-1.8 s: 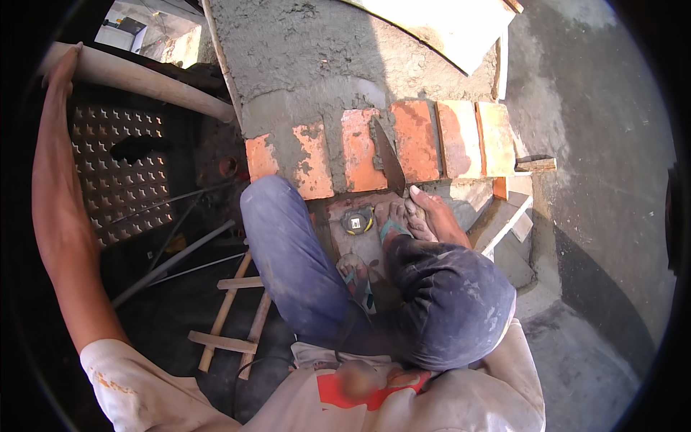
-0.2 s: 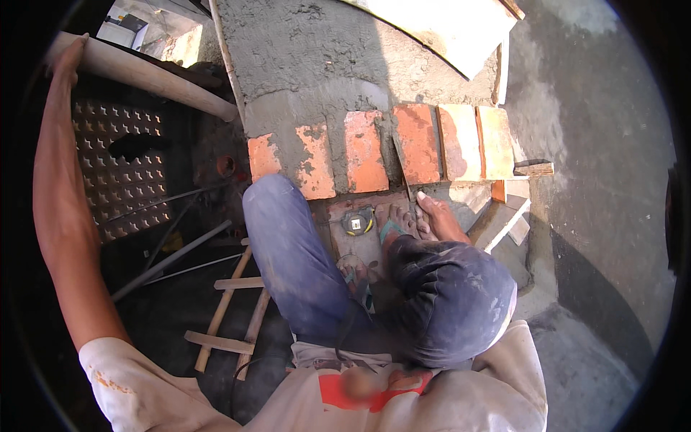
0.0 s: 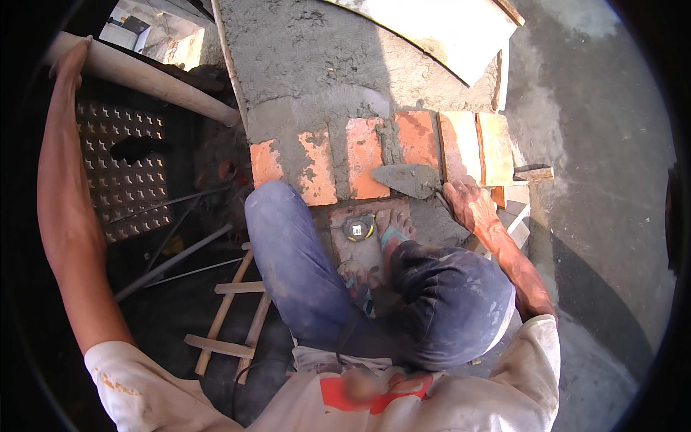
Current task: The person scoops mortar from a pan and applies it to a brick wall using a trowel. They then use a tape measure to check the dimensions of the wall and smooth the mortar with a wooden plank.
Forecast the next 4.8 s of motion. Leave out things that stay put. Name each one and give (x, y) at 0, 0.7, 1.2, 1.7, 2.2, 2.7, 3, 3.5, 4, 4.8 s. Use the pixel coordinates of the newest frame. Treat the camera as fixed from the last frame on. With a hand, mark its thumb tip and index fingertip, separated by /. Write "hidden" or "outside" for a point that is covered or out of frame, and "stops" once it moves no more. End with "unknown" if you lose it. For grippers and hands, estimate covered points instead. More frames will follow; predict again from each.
pointed metal trowel: (413, 180) (399, 142) (410, 146) (458, 318) (437, 308) (425, 304) (409, 301) (420, 307) (425, 299) (465, 315)
left hand: (91, 34)/(69, 54) (84, 40)/(56, 70) (82, 59)/(66, 70) (196, 119)/(179, 123) (263, 145)/(251, 144) (255, 159)/(253, 168) (281, 153)/(266, 150) (250, 169)/(242, 153) (270, 176)/(255, 151) (342, 207)/(341, 184)
right hand: (447, 194)/(453, 191) (416, 161)/(426, 159) (419, 170)/(421, 169) (444, 339)/(452, 339) (424, 326)/(430, 322) (399, 324)/(409, 320) (391, 323)/(399, 319) (416, 316)/(415, 322) (414, 301)/(410, 308) (452, 334)/(451, 341)

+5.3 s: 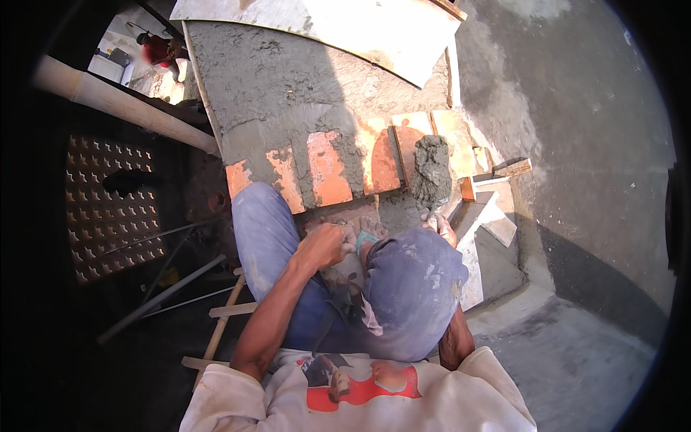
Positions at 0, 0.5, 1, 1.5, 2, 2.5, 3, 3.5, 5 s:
pointed metal trowel: (432, 186) (409, 159) (428, 145) (435, 178) (430, 175) (418, 173) (421, 173) (412, 160) (392, 125)
left hand: (348, 247)/(345, 245) (393, 203)/(407, 202) (405, 191)/(418, 186) (396, 192)/(413, 185) (392, 198)/(411, 189) (388, 195)/(408, 186) (391, 196)/(412, 191) (396, 221)/(398, 210) (283, 214)/(264, 186)
right hand: (425, 225)/(425, 218) (412, 195)/(423, 187) (447, 176)/(448, 167) (428, 230)/(439, 215) (416, 221)/(433, 205) (410, 212)/(421, 202) (412, 216)/(423, 207) (438, 177)/(442, 166) (395, 127)/(398, 145)

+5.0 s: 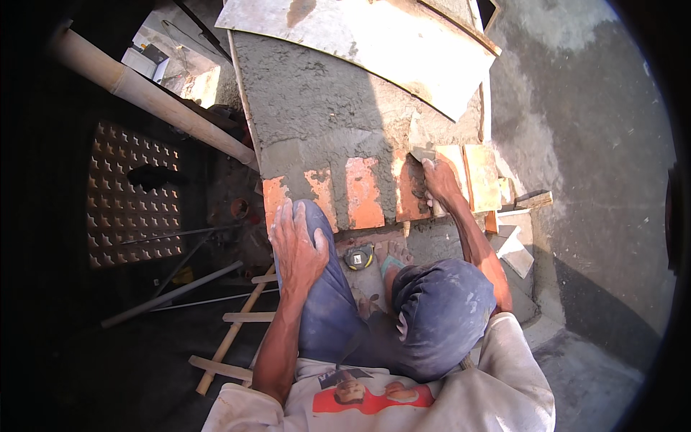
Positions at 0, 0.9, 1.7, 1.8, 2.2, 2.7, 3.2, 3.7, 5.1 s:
pointed metal trowel: (422, 156) (449, 208) (430, 340) (426, 338) (429, 325) (427, 326) (444, 342) (479, 246) (458, 159)
left hand: (315, 233)/(299, 205) (311, 225)/(302, 197) (282, 202)/(279, 188) (279, 202)/(277, 188) (284, 201)/(280, 183) (285, 202)/(280, 182) (302, 202)/(296, 191) (301, 208)/(294, 196) (309, 206)/(302, 193)
right hand: (425, 158)/(426, 175) (462, 230)/(467, 230) (431, 347)/(432, 350) (425, 346)/(427, 352) (423, 330)/(421, 336) (416, 335)/(414, 339) (430, 356)/(428, 360) (465, 272)/(461, 272) (463, 185)/(467, 185)

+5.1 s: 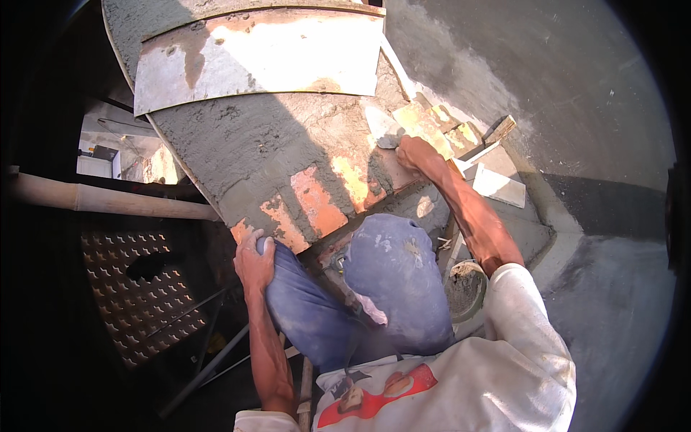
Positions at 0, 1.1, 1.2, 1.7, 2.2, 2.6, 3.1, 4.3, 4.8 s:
pointed metal trowel: (385, 132) (462, 289) (458, 292) (437, 290) (451, 294) (475, 272) (423, 149) (424, 157) (422, 158)
left hand: (269, 239)/(259, 231) (250, 243)/(244, 236) (247, 243)/(242, 232) (248, 241)/(240, 228) (256, 237)/(249, 236) (262, 247)/(247, 236) (270, 251)/(250, 239) stops
right hand: (402, 152)/(407, 151) (460, 313)/(463, 310) (458, 308)/(462, 308) (430, 296)/(428, 302) (443, 313)/(442, 321) (473, 304)/(470, 305) (422, 188)/(430, 174) (423, 200)/(429, 195) (425, 200)/(432, 190)

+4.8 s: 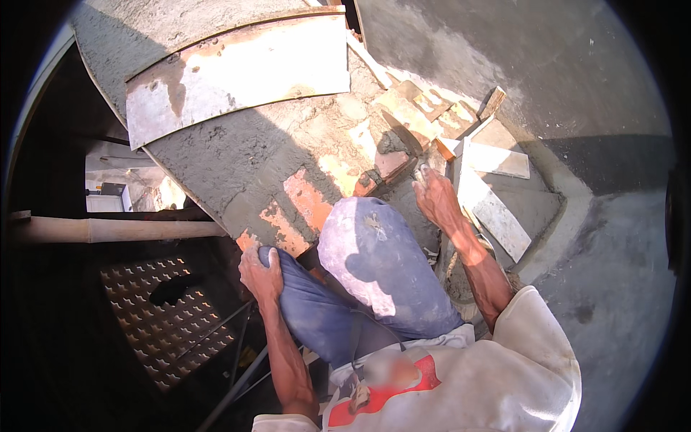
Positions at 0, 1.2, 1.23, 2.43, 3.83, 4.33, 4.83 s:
pointed metal trowel: (408, 140) (385, 117) (387, 117) (373, 110) (492, 240) (468, 271) (462, 302)
left hand: (272, 251)/(255, 243) (273, 250)/(257, 243) (273, 249)/(256, 243) (275, 251)/(259, 244) (228, 261)/(222, 257) (262, 246)/(257, 238) (264, 249)/(253, 238)
right hand: (417, 182)/(423, 171) (400, 153)/(404, 152) (399, 152)/(404, 152) (365, 122)/(372, 121) (509, 265)/(509, 271) (474, 292)/(474, 290) (468, 301)/(469, 308)

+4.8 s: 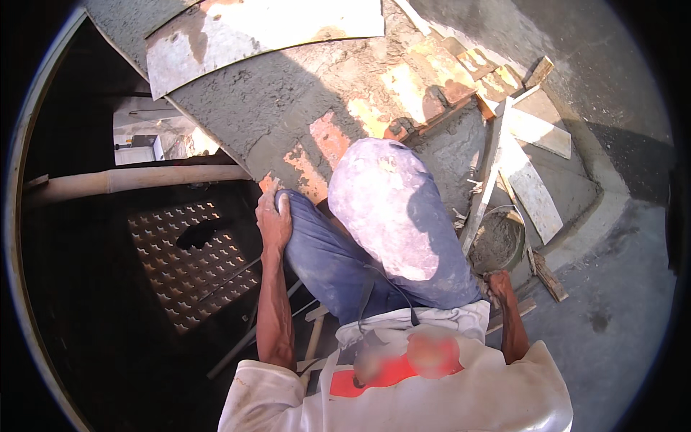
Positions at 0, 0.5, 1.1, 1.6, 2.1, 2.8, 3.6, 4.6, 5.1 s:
pointed metal trowel: (483, 274) (484, 257) (480, 257) (511, 230) (410, 57) (399, 62) (419, 40) (398, 66) (421, 48)
right hand: (489, 275)/(488, 283) (482, 266)/(483, 271) (476, 272)/(478, 279) (505, 263)/(509, 259) (415, 71)/(406, 75) (417, 77)/(429, 78) (427, 55)/(429, 70) (431, 80)/(435, 79) (441, 70)/(445, 68)

